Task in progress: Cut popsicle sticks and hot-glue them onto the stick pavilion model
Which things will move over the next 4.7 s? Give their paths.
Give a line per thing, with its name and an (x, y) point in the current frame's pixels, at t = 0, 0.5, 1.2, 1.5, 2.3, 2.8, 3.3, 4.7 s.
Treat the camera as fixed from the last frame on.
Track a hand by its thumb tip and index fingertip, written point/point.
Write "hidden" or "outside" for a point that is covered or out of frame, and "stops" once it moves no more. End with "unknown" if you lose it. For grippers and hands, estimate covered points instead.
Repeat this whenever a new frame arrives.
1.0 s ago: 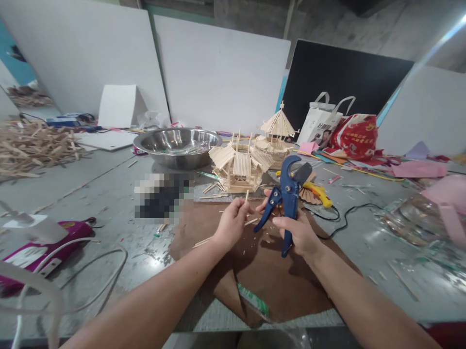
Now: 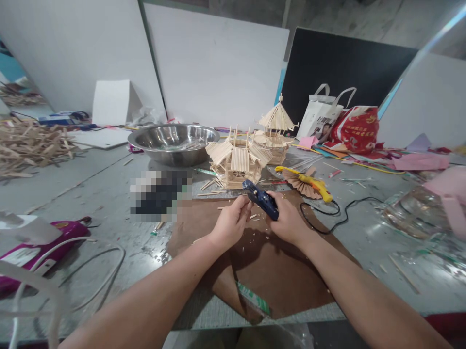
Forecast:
blue ratchet cutter: (262, 200) (262, 199) (259, 199) (271, 189) (269, 191) (267, 192) (266, 194) (274, 196)
short wooden stick: (249, 202) (249, 202) (249, 200) (249, 195) (225, 171) (229, 165) (230, 165) (244, 193)
left hand: (251, 205)/(250, 214) (252, 205)/(252, 213) (252, 204)/(251, 212) (251, 201)/(250, 209) (226, 176)/(224, 181) (231, 167)/(228, 169) (232, 167)/(228, 170) (241, 202)/(241, 206)
right hand: (269, 216)/(264, 196) (270, 215)/(265, 197) (267, 213)/(265, 201) (275, 205)/(273, 189) (277, 207)/(273, 189) (276, 209)/(271, 191) (275, 210)/(271, 191) (288, 208)/(283, 186)

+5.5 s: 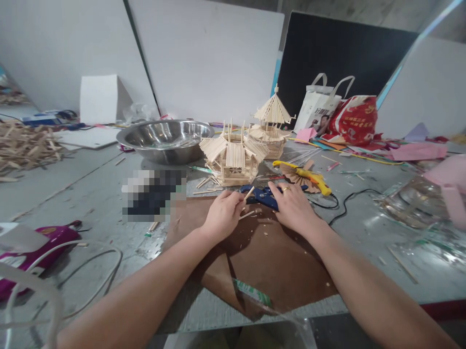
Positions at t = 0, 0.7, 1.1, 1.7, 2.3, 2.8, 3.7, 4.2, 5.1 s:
blue ratchet cutter: (264, 197) (259, 195) (258, 196) (259, 195) (258, 195) (258, 196) (257, 194) (269, 183) (269, 188)
short wooden stick: (249, 193) (246, 197) (247, 197) (248, 198) (247, 198) (246, 198) (245, 195) (248, 192) (247, 169)
left hand: (244, 202)/(247, 205) (247, 203)/(245, 210) (248, 204)/(245, 212) (249, 205)/(246, 214) (249, 205)/(246, 215) (250, 205)/(246, 216) (249, 201)/(245, 209) (249, 201)/(248, 204) (251, 173)/(248, 177)
right hand: (275, 208)/(270, 184) (271, 213)/(260, 188) (271, 213)/(261, 190) (270, 212)/(261, 190) (270, 213)/(261, 190) (270, 212)/(262, 193) (266, 208)/(263, 199) (271, 195)/(276, 188) (274, 200)/(275, 190)

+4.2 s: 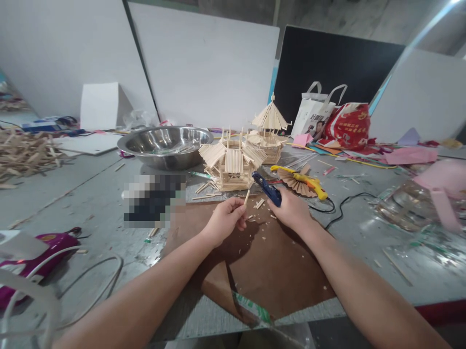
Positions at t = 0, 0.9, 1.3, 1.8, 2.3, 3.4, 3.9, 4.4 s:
blue ratchet cutter: (267, 188) (267, 192) (264, 200) (261, 203) (261, 204) (266, 208) stops
yellow hot glue gun: (303, 179) (303, 179) (303, 179) (303, 179) (303, 179) (301, 180) (303, 177) (312, 151)
brown pleated paper fan: (298, 185) (298, 185) (298, 185) (298, 185) (298, 185) (298, 185) (297, 184) (285, 174)
short wooden stick: (247, 197) (246, 174) (242, 170) stops
left hand: (248, 206)/(246, 209) (250, 179)/(247, 183) (247, 173)/(243, 179) (247, 173)/(244, 178) (247, 172)/(243, 177) (246, 173)/(243, 178) stops
right hand: (270, 200)/(274, 193) (273, 205)/(274, 194) (267, 213)/(273, 202) (267, 216)/(271, 202) (266, 216)/(270, 202) (312, 182)/(317, 186) (310, 179)/(311, 186) (301, 163)/(298, 164)

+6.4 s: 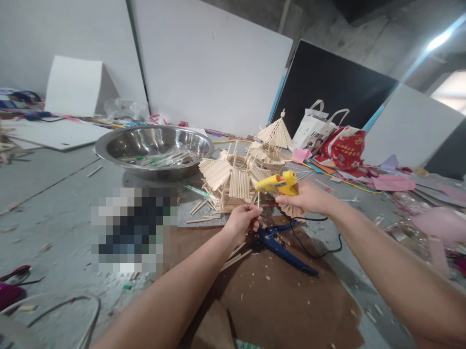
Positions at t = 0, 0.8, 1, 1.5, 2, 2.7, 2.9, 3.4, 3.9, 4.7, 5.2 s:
yellow hot glue gun: (280, 183) (279, 183) (282, 179) (283, 178) (280, 181) (278, 180) (278, 180) (279, 178) (283, 180) (314, 186) (314, 189)
short wooden stick: (258, 199) (256, 198) (256, 197) (251, 191) (250, 189) (250, 188) (250, 189) (250, 188) (250, 189) hidden hidden
left hand: (263, 210)/(258, 212) (262, 207)/(256, 209) (261, 207)/(255, 210) (255, 200)/(251, 204) (254, 199)/(252, 204) (254, 199)/(252, 204) (254, 198)/(252, 204) (254, 199)/(251, 203) (255, 200)/(251, 204) (237, 233)/(238, 236) (217, 244)/(220, 249)
right hand: (276, 199)/(278, 198) (276, 199)/(278, 198) (277, 195)/(284, 200) (278, 193)/(287, 200) (274, 194)/(278, 197) (273, 193)/(277, 195) (273, 193)/(278, 196) (273, 192)/(277, 194) (277, 194)/(283, 199) (302, 198)/(298, 197) (304, 202)/(300, 201)

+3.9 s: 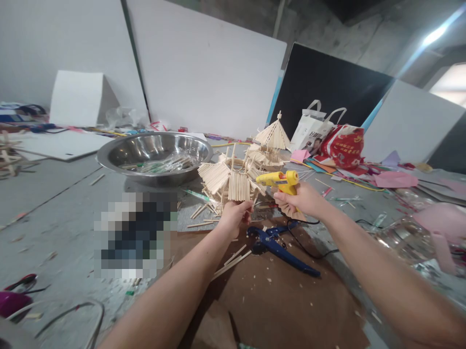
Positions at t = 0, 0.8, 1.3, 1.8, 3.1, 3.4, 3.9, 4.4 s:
yellow hot glue gun: (281, 181) (311, 186) (312, 189) (313, 189) (312, 189) (310, 188) (302, 191) (306, 192)
short wooden stick: hidden hidden hidden hidden (219, 210) (227, 206) (230, 190) (230, 199)
left hand: (254, 202)/(251, 207) (237, 235)/(238, 239) (218, 247)/(221, 252) (191, 215)/(191, 216) (211, 219)/(211, 225) (224, 218)/(223, 222) (233, 195)/(229, 203) (228, 204)/(222, 213)
right hand: (276, 195)/(282, 200) (300, 199)/(296, 198) (302, 202)/(299, 202) (302, 202)/(301, 202) (302, 203)/(298, 201) (301, 203)/(297, 201) (295, 207)/(292, 203) (296, 206)/(293, 204)

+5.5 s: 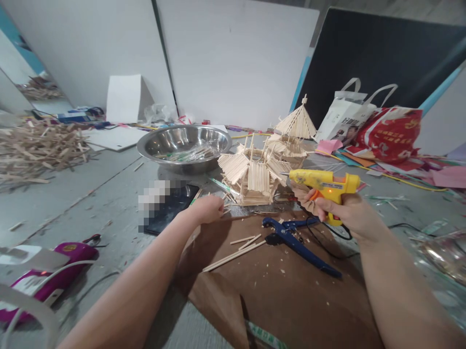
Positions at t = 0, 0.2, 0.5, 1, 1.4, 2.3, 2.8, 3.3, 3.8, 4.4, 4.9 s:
yellow hot glue gun: (326, 184) (326, 184) (325, 184) (325, 184) (325, 184) (327, 184) (324, 185) (322, 184) (286, 167) (277, 167) (276, 168)
left hand: (219, 213)/(218, 218) (217, 210)/(217, 213) (223, 204)/(231, 201) (228, 204)/(227, 206) (223, 204)/(221, 206) (245, 189)/(246, 198) (250, 187)/(250, 194) (250, 187)/(251, 193) (250, 188)/(250, 195) stops
right hand: (314, 199)/(312, 196) (314, 200)/(312, 196) (314, 199)/(311, 196) (314, 200)/(311, 197) (314, 199)/(312, 196) (315, 199)/(313, 195) (313, 201)/(312, 196) (311, 200)/(307, 195) (276, 179)/(279, 183) (267, 177)/(276, 187) (268, 179)/(276, 189)

